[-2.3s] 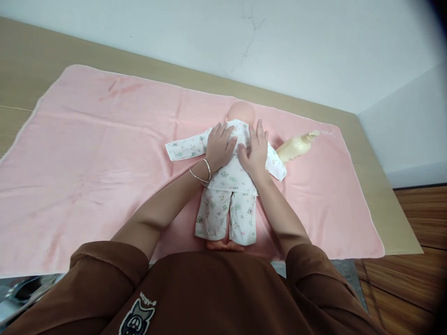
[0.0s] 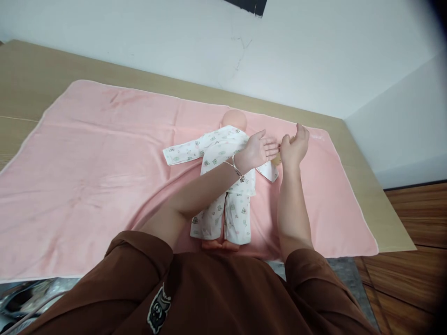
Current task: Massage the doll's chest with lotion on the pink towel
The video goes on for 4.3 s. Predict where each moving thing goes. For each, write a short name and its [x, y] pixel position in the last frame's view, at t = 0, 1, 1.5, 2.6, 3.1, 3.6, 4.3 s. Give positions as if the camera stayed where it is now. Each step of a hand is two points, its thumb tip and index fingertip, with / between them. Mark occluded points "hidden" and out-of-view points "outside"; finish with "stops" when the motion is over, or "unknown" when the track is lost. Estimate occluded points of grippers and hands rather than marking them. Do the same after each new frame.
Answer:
left hand: [266, 128]/[282, 137] [236, 108]/[257, 112] [216, 101]/[248, 119] [197, 103]/[237, 109] [219, 121]/[226, 125] [227, 127]/[231, 135] [226, 125]/[230, 136]
right hand: [287, 136]/[295, 123] [227, 148]/[238, 113] [213, 161]/[223, 125] [209, 167]/[206, 127] [233, 146]/[234, 134] stops

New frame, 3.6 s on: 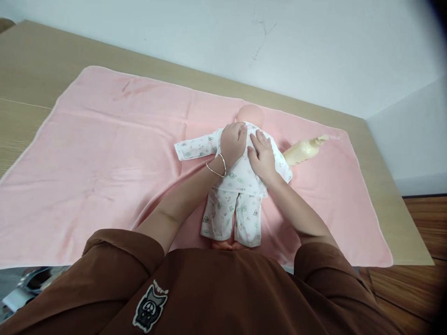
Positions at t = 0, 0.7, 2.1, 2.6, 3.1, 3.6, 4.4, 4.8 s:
left hand: [245, 123]/[247, 132] [244, 121]/[246, 133] [242, 137]/[246, 132] [247, 141]/[244, 130] stops

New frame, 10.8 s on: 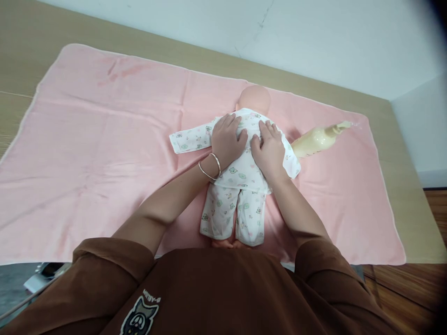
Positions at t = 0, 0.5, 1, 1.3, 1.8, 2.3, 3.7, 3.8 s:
left hand: [248, 128]/[244, 118] [252, 130]/[248, 118] [252, 130]/[249, 119] [252, 132]/[250, 128] [252, 132]/[252, 122] [253, 131]/[255, 121] [254, 127]/[249, 117] [252, 124]/[249, 118]
right hand: [255, 135]/[259, 122] [254, 133]/[257, 119] [256, 132]/[259, 119] [255, 137]/[256, 127] [255, 135]/[254, 126] [255, 134]/[253, 119] [260, 130]/[259, 113] [258, 131]/[258, 113]

